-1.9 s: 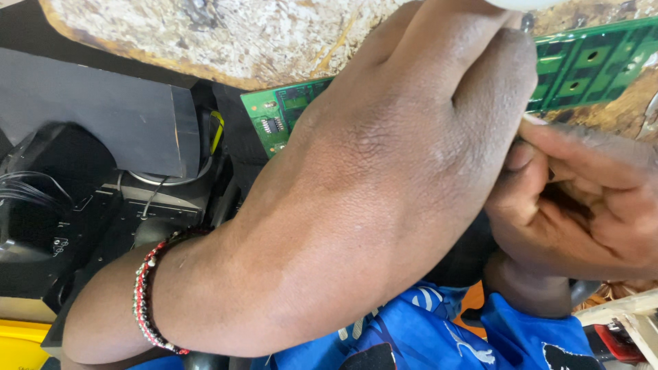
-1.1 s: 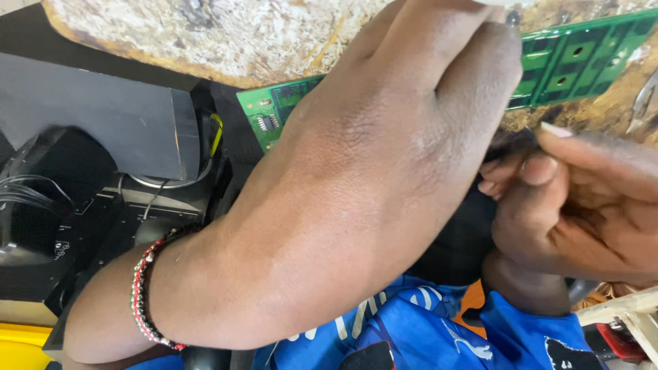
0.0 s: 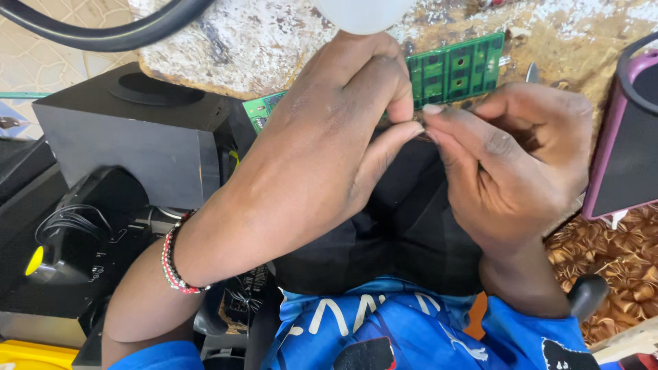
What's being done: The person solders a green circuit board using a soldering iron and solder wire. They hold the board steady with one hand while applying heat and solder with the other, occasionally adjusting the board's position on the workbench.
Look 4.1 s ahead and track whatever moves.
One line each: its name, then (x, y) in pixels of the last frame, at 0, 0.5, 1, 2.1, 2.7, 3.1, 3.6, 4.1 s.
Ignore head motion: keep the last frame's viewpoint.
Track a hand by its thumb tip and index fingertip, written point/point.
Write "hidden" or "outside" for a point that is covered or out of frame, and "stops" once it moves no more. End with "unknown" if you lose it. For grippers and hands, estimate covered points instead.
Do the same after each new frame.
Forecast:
soldering iron: hidden hidden hidden outside (578, 238) (599, 193) (591, 198) (590, 170)
green circuit board: (422, 78) (426, 93) (446, 117) (430, 116) (405, 78) (364, 72) stops
narrow metal blade piece: (422, 120) (477, 129) stops
left hand: (420, 125)/(390, 129) (422, 136)/(395, 140) (423, 163)/(402, 173) (423, 159)/(398, 168) (418, 127)/(390, 124) (453, 187)/(433, 176) (453, 206)/(442, 194) (430, 193)/(429, 190)
right hand: (435, 127)/(443, 105) (493, 179)/(497, 164) outside outside (510, 285)/(481, 252) (447, 224)/(499, 248) (482, 253)/(473, 212) (506, 258)/(464, 192)

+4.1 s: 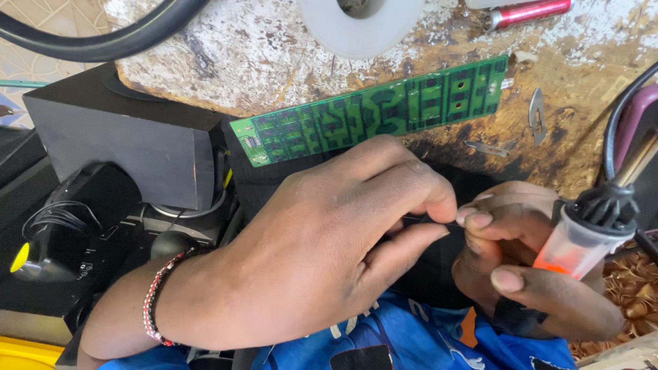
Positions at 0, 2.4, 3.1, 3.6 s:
soldering iron: (601, 211) (638, 317) (611, 290) hidden
green circuit board: (370, 111) (387, 104) stops
left hand: (438, 228)/(437, 226) (390, 150)/(391, 144) (387, 140)/(396, 143) (393, 144)/(396, 144)
right hand: (510, 291)/(471, 221) (645, 275)/(644, 305) (635, 249)/(613, 278) unknown

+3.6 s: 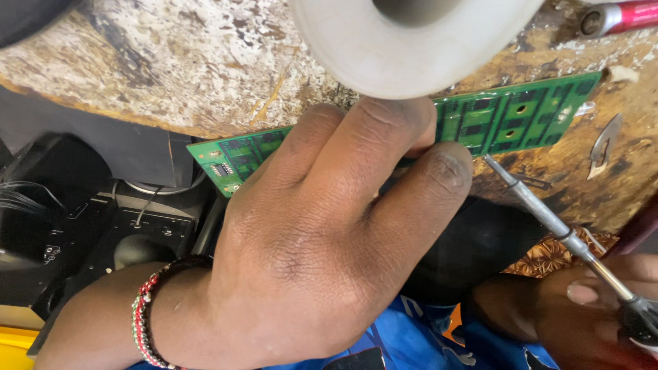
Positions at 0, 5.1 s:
green circuit board: (446, 123) (450, 105)
left hand: (438, 170)/(442, 170) (380, 188)/(404, 198)

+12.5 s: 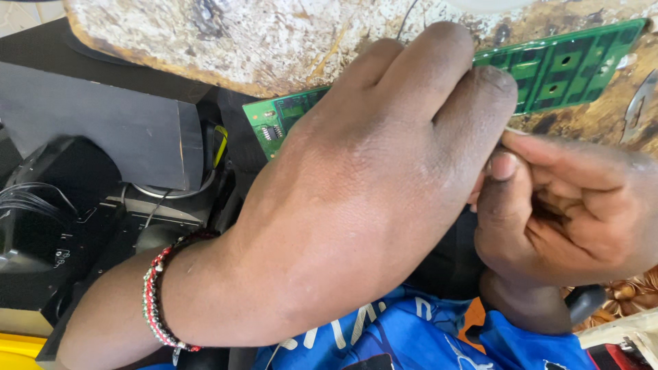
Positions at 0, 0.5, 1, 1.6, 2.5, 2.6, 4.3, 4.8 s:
green circuit board: (519, 76) (522, 74) (524, 77) (521, 78) (440, 122) stops
small round metal component: hidden hidden hidden hidden (291, 135) (284, 115) (280, 199) (280, 132)
narrow metal blade piece: (510, 137) (508, 139) (505, 142) (575, 137) hidden hidden hidden hidden
left hand: (432, 143)/(437, 159) (428, 144)/(441, 154) (423, 146)/(440, 153) (487, 159)/(478, 174) (353, 165)/(349, 155) (354, 153)/(351, 136) (390, 228)/(380, 180) (356, 168)/(351, 155)
right hand: (505, 160)/(509, 131) (502, 158)/(498, 129) (521, 165)/(520, 140) (587, 164)/(603, 141) unknown

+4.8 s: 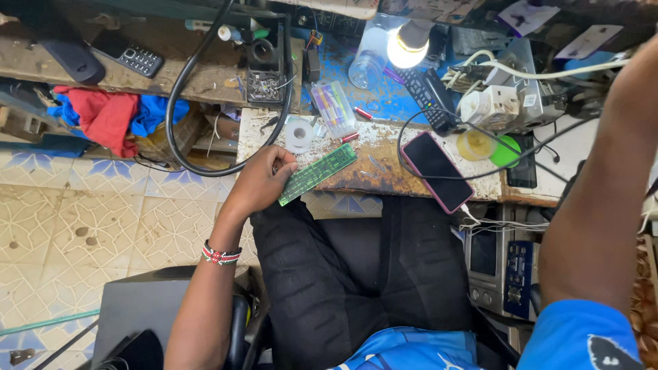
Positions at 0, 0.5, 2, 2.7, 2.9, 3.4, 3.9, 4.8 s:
soldering iron: hidden (506, 200) (404, 203) (403, 203) (400, 201) (398, 201) (402, 189) (394, 189)
left hand: (295, 170)/(294, 171) (296, 168)/(295, 170) (282, 162)/(278, 160) (282, 162)/(279, 160) (282, 161)/(278, 160) (282, 162)/(279, 161) (288, 163)/(284, 165) (296, 174)/(294, 174)

